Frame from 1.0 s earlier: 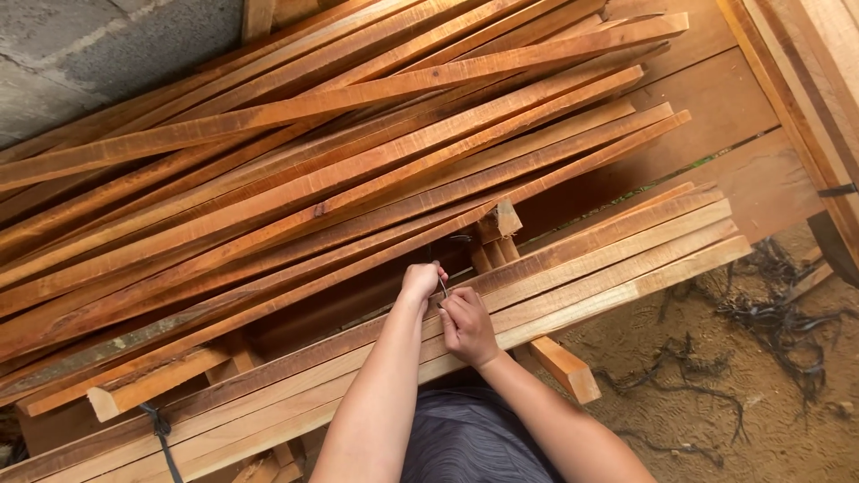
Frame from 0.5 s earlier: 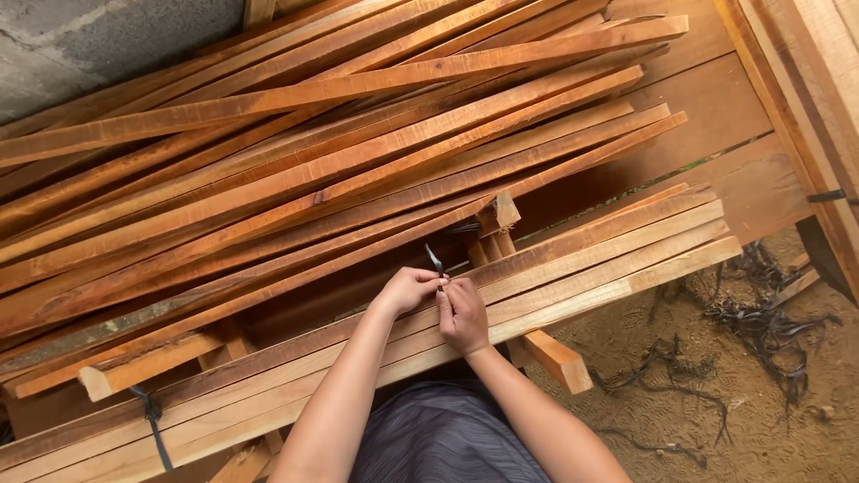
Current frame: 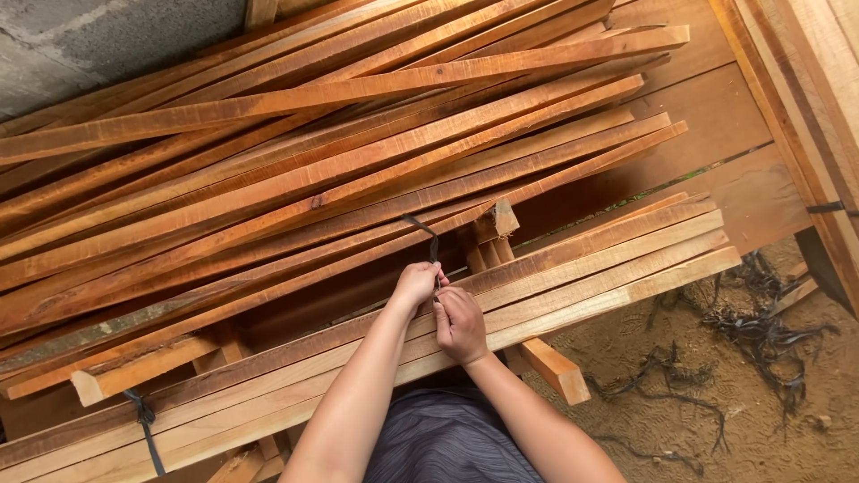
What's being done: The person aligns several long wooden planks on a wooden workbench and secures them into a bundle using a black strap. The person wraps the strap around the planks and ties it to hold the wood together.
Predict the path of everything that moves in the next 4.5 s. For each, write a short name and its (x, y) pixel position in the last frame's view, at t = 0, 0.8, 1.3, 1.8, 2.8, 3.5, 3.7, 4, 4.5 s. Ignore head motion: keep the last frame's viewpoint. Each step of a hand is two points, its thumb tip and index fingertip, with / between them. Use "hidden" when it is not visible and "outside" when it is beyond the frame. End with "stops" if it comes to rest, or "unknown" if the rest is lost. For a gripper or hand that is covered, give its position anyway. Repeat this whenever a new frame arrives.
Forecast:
black strap: (436, 268) (413, 274) (450, 268) (453, 262) (446, 275) (450, 284) (448, 281) stops
left hand: (441, 265)/(448, 279) (420, 279)/(421, 285) (422, 278)/(439, 258) (436, 272)/(439, 273) (441, 285)/(442, 279) (444, 284)/(445, 283) (443, 279)/(444, 277) (447, 281)/(446, 280) (443, 265)/(445, 266)
right hand: (436, 301)/(434, 312) (427, 282)/(433, 283) (442, 280)/(433, 284) (446, 271)/(439, 280) (446, 289)/(448, 287) (435, 298)/(447, 301) (441, 291)/(447, 290) (447, 289)/(446, 285) (440, 277)/(447, 288)

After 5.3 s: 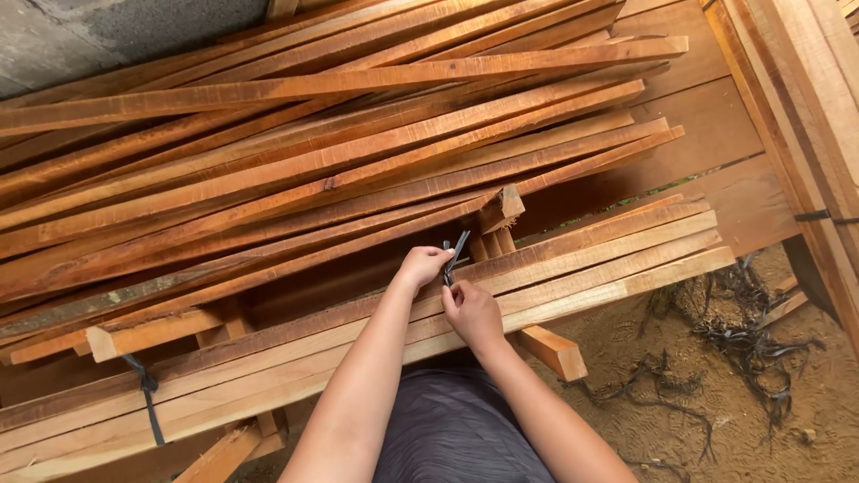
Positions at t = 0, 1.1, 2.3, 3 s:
left hand: (451, 256)/(450, 259) (437, 246)/(441, 251) (437, 247)/(446, 257) (440, 266)/(440, 263)
right hand: (446, 293)/(453, 300) (442, 288)/(445, 300) (451, 289)/(447, 303) (443, 251)/(446, 255)

